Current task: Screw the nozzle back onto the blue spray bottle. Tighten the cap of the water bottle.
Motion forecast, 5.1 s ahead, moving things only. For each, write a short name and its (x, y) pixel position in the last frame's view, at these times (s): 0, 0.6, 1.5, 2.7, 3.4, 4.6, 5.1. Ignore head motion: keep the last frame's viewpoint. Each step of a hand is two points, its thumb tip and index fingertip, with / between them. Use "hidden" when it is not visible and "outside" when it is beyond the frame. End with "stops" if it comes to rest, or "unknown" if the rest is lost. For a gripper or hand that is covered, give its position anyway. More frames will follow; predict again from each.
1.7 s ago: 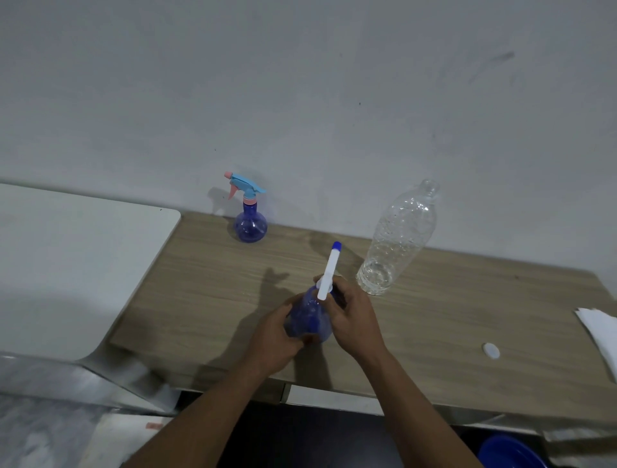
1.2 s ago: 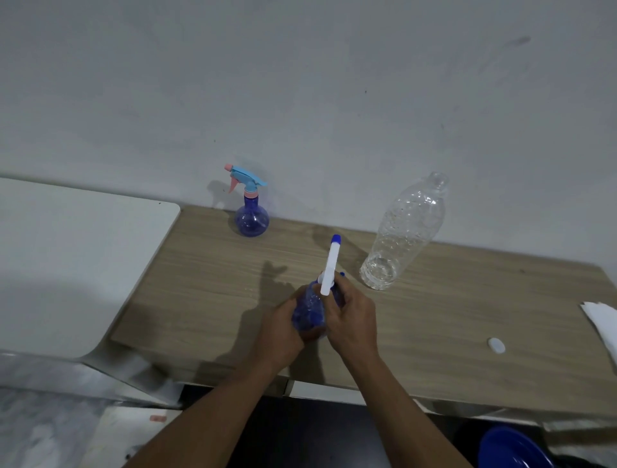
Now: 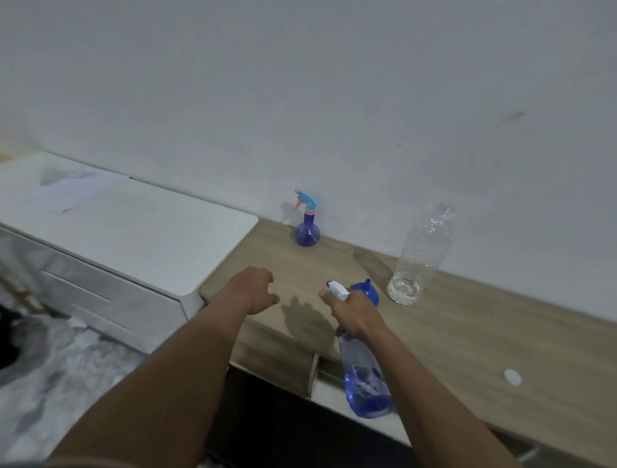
blue spray bottle with white nozzle: (361, 365) (365, 382) (383, 387) (335, 247) (344, 229) stops
white bottle cap: (513, 377) (513, 377) (513, 377) (513, 377) (513, 377) (513, 377) (506, 326)
left hand: (280, 295)/(269, 275) (274, 302)/(263, 281) (275, 303)/(264, 282) (331, 260)/(332, 245) (340, 239)/(342, 226) (429, 256)/(411, 214) (428, 258)/(423, 239)
right hand: (321, 290)/(333, 309) (324, 299)/(331, 324) (336, 307)/(341, 328) (339, 213)/(342, 213) (352, 209)/(356, 203) (447, 328)/(466, 319) (512, 375)/(503, 366)

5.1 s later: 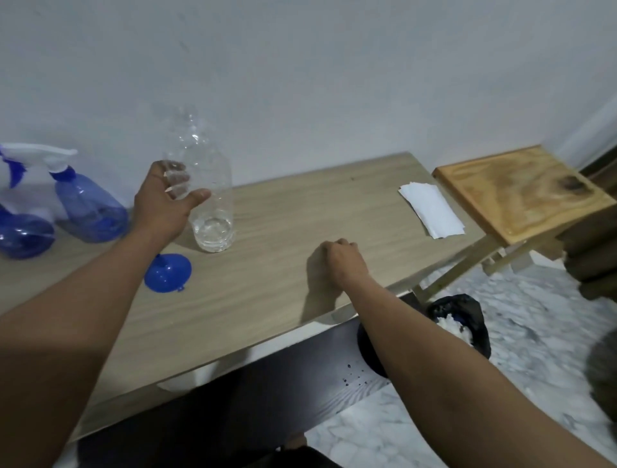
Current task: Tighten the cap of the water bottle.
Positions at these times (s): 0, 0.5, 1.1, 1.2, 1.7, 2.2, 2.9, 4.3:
clear plastic water bottle: (202, 183) (205, 188) (208, 184) (207, 185) (206, 184) (207, 185) (207, 184) (198, 150)
white bottle cap: (315, 219) (284, 169) (185, 108) (183, 112) (184, 110) (185, 112) (186, 107) (182, 87)
blue funnel: (168, 272) (168, 272) (168, 272) (168, 272) (168, 272) (168, 272) (168, 272) (164, 214)
left hand: (208, 191)/(186, 170) (211, 194)/(190, 175) (212, 195)/(188, 175) (211, 195)/(186, 175) (214, 192)/(189, 175) (214, 191)/(190, 174) (217, 188)/(189, 171) (171, 219)/(155, 207)
right hand: (338, 255)/(329, 249) (282, 174)/(284, 169) (189, 116)/(180, 109) (182, 119)/(176, 104) (173, 110)/(185, 110) (178, 115)/(192, 110) (190, 107)/(186, 115) (193, 157)/(209, 132)

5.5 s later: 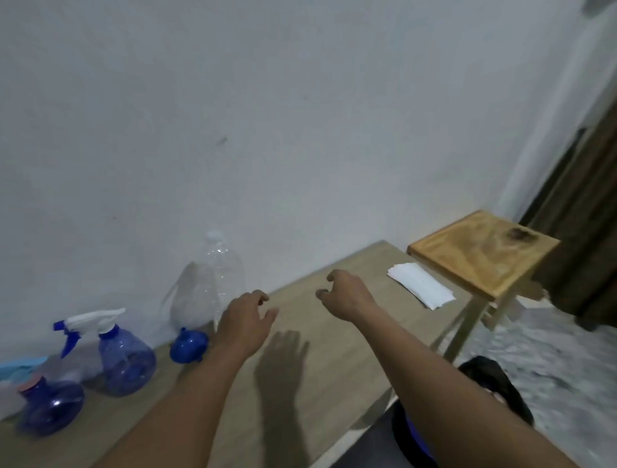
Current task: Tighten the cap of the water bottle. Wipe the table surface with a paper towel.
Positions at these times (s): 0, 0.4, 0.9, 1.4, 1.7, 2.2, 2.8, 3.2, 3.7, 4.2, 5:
white paper towel: hidden hidden (426, 275) (424, 275) (425, 268) (435, 254) (434, 238) (392, 240) (246, 324) outside outside
left hand: (276, 307)/(267, 299) (372, 287)/(363, 271) (411, 283)/(411, 268) (410, 287)/(413, 284) (415, 274)/(415, 273) (418, 241)/(421, 245) (418, 225)/(422, 228) (371, 222)/(375, 223) (215, 316)/(217, 313) outside outside
right hand: (318, 288)/(331, 277) (414, 291)/(423, 288) (439, 289)/(445, 282) (429, 295)/(427, 293) (436, 281)/(435, 281) (459, 254)/(454, 254) (467, 231)/(461, 230) (430, 227)/(419, 224) (282, 295)/(271, 294) (124, 429)/(115, 433) outside/(91, 459)

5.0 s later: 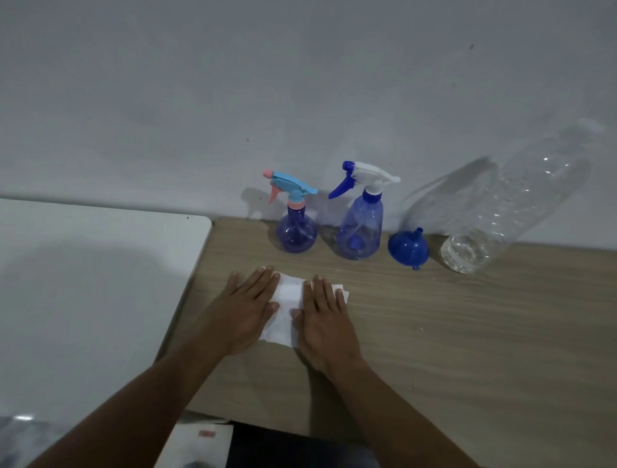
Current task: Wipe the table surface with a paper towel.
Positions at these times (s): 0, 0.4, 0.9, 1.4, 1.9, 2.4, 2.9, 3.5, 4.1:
white paper towel: (289, 309) (294, 308) (294, 306) (293, 305) (298, 307) (307, 312) (351, 314) (445, 300) (464, 309)
left hand: (274, 301)/(274, 272) (279, 302)/(268, 287) (278, 299)/(273, 272) (281, 300)/(278, 268) (286, 307)/(282, 272) (296, 321)/(295, 286) (342, 319)/(336, 286) (435, 304)/(429, 271) (452, 316)/(442, 282)
right hand: (298, 310)/(309, 293) (307, 309)/(314, 277) (286, 319)/(297, 296) (296, 322)/(304, 286) (303, 330)/(304, 296) (321, 345)/(326, 320) (371, 349)/(370, 322) (474, 327)/(465, 308) (484, 322)/(478, 295)

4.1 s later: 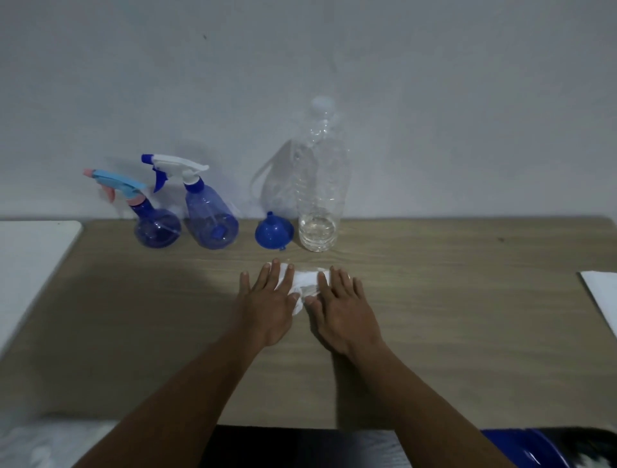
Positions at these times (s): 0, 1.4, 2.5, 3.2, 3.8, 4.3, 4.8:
white paper towel: (305, 285) (105, 338) (270, 375) (328, 408) outside outside outside
left hand: (294, 293)/(290, 261) (86, 356)/(102, 318) (244, 392)/(259, 348) (311, 404)/(317, 399) outside outside outside
right hand: (311, 295)/(323, 271) (82, 355)/(145, 312) (271, 411)/(294, 380) (359, 417)/(348, 395) outside outside outside

